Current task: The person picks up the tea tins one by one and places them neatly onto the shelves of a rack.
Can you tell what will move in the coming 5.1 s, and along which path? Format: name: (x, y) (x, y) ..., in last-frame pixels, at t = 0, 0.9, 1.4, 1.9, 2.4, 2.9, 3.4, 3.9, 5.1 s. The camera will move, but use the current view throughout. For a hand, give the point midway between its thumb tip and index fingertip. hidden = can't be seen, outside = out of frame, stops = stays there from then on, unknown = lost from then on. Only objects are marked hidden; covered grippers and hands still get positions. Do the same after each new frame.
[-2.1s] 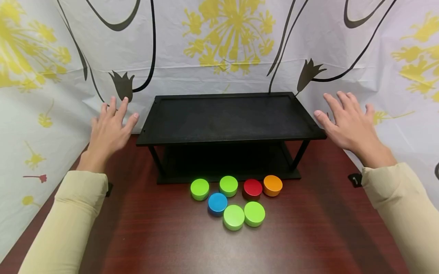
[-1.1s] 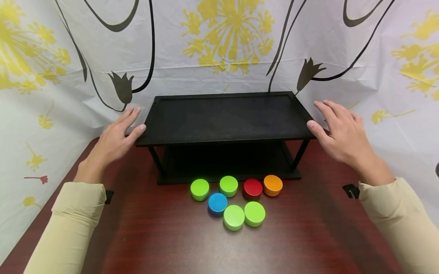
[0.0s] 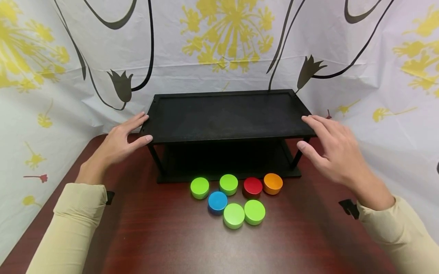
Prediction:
right hand: (304, 131) (294, 153) (287, 161) (279, 169) (274, 179) (273, 182) (272, 184) (271, 184) (272, 180)

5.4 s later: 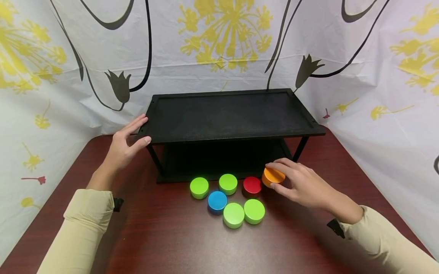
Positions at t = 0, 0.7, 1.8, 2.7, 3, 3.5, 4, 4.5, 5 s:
orange round tea tin: (273, 177) (276, 169) (287, 147) (296, 126) (300, 120) (302, 115) stops
right hand: (273, 177) (277, 169) (286, 147) (296, 124) (300, 117) (303, 112) stops

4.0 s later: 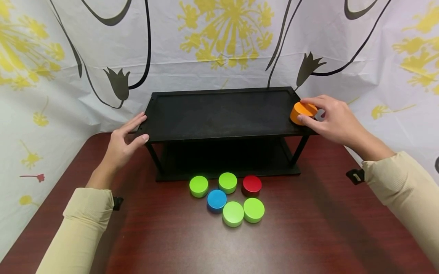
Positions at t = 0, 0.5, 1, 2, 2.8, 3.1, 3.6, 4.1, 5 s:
right hand: (304, 110) (304, 112) (304, 112) (301, 122) (275, 161) (269, 174) (262, 188) (255, 200) (252, 214)

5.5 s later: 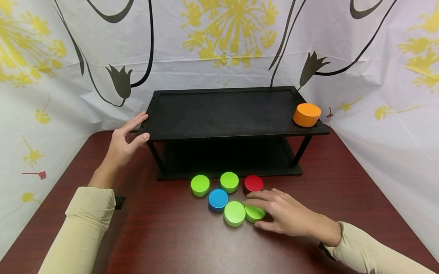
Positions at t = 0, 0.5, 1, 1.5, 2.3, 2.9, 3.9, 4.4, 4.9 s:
green round tea tin: (255, 211) (255, 211) (256, 208) (260, 199) (264, 177) (268, 159) (278, 134) (280, 124) (283, 119)
right hand: (253, 215) (253, 214) (255, 212) (259, 201) (263, 179) (267, 160) (276, 133) (278, 123) (279, 118)

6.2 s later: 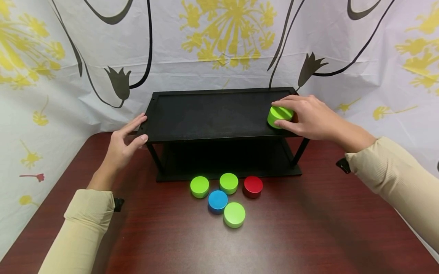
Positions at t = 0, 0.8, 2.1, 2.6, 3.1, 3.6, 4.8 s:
right hand: (278, 114) (278, 114) (274, 127) (270, 142) (264, 162) (259, 173) (255, 189)

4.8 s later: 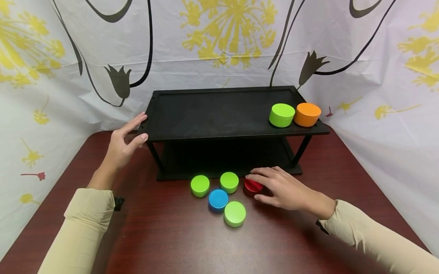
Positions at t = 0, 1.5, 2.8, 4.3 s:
red round tea tin: (253, 186) (253, 186) (252, 180) (255, 152)
right hand: (255, 188) (254, 191) (254, 185) (256, 154)

